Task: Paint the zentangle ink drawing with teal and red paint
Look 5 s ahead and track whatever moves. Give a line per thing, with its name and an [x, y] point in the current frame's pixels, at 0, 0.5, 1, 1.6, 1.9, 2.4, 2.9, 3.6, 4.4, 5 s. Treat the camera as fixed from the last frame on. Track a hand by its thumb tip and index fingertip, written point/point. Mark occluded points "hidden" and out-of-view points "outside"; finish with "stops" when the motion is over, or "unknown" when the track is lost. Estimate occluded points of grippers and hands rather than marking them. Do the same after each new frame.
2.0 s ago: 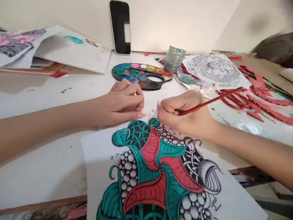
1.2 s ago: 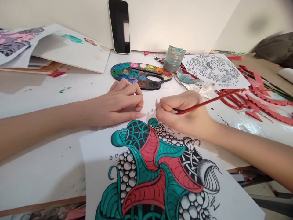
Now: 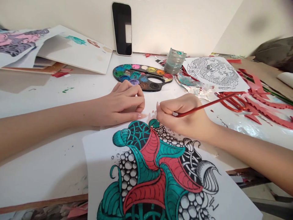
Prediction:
red paintbrush: [201, 107] [211, 99] [185, 75] [142, 64] [144, 66] [147, 64] [191, 85] [186, 101] [189, 106] [191, 107]
right hand: [158, 112]/[185, 116] [156, 95]/[183, 113] [160, 57]/[172, 83] [131, 52]/[139, 66] [135, 54]/[139, 69] [140, 50]/[142, 62] [134, 70]/[160, 108] [143, 109]/[172, 118] [157, 112]/[182, 115] [157, 113]/[182, 116]

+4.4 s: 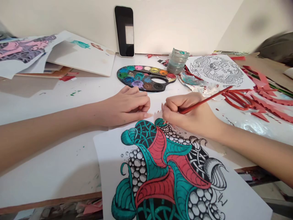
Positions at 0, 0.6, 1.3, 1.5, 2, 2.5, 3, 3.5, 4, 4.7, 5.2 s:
red paintbrush: [196, 105] [198, 106] [200, 108] [202, 107] [202, 107] [201, 108] [202, 109] [202, 109] [201, 110] [204, 92] [201, 87]
left hand: [152, 115]/[140, 115] [152, 115]/[140, 116] [151, 115]/[140, 116] [151, 115]/[140, 116] [151, 115]/[140, 116] [151, 115]/[140, 116] [151, 116]/[140, 116] [152, 115]/[140, 116] [153, 115]/[140, 116] [152, 112]/[142, 116] [153, 127]/[155, 115]
right hand: [163, 112]/[189, 115] [163, 113]/[189, 116] [163, 113]/[190, 116] [163, 114]/[190, 116] [164, 114]/[191, 117] [163, 113]/[191, 116] [163, 115]/[191, 118] [163, 115]/[191, 119] [163, 114]/[191, 117] [163, 90]/[188, 107] [172, 77]/[182, 104]

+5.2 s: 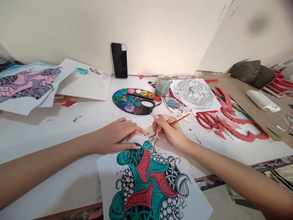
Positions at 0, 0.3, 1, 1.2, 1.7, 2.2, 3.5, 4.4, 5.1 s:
red paintbrush: [170, 125] [169, 126] [159, 139] [159, 139] [165, 84] [164, 78] [172, 78] [172, 74] [191, 77]
teal and red zentangle drawing: [150, 181] [152, 178] [151, 179] [153, 181] [160, 152] stops
left hand: [140, 150]/[143, 137] [139, 138]/[140, 137] [138, 138]/[137, 139] [138, 139]/[134, 138] [135, 126]/[129, 134] stops
right hand: [151, 117]/[160, 133] [152, 118]/[159, 132] [143, 130]/[149, 133] [143, 131]/[149, 134] [161, 72]/[160, 90] [156, 74]/[166, 79] [168, 77]/[176, 79] [169, 78]/[177, 79] [192, 72]/[201, 78]

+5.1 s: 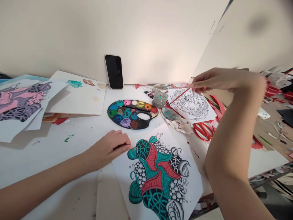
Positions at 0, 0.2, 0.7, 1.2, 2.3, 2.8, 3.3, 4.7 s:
red paintbrush: [185, 92] [177, 100] [176, 101] [176, 101] [181, 96] [180, 97] [178, 83] [182, 93]
left hand: [132, 144]/[125, 152] [131, 145]/[123, 153] [132, 145]/[124, 153] [132, 145]/[124, 153] [132, 146]/[125, 152] [132, 145]/[125, 153] [131, 141]/[130, 148] [130, 141]/[129, 146]
right hand: [186, 88]/[194, 93] [177, 101]/[183, 102] [176, 100]/[181, 100] [173, 102]/[183, 100] [181, 97]/[186, 98] [180, 99]/[184, 100] [182, 79]/[190, 85] [180, 93]/[191, 96]

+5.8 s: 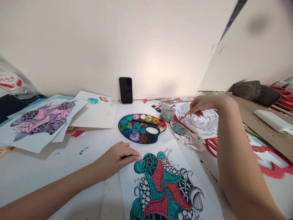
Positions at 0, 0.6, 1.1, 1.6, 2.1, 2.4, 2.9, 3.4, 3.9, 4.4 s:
red paintbrush: [187, 114] [183, 114] [183, 95] [172, 103] [180, 99] [180, 100] [187, 98] [150, 111] [141, 111] [140, 114]
right hand: [187, 116]/[197, 115] [182, 117]/[189, 116] [189, 92]/[185, 94] [170, 103]/[173, 106] [183, 88]/[184, 97] [181, 89]/[184, 98] [186, 86]/[190, 96] [147, 106]/[150, 114] [137, 110]/[136, 116] [136, 111]/[135, 117]

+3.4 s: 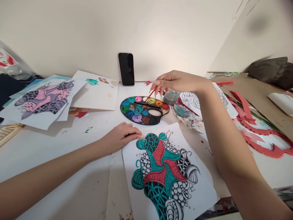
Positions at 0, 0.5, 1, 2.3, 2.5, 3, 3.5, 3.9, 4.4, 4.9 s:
red paintbrush: [153, 90] [143, 92] [142, 95] [145, 98] [145, 99] [176, 75] [182, 81] [179, 80] [144, 97] [145, 99]
right hand: [150, 84]/[153, 94] [139, 90]/[138, 97] [138, 92]/[137, 98] [144, 97]/[143, 101] [148, 97]/[144, 99] [180, 71]/[175, 67] [183, 79]/[179, 74] [179, 75]/[178, 73] [143, 94]/[143, 95] [148, 99]/[144, 97]

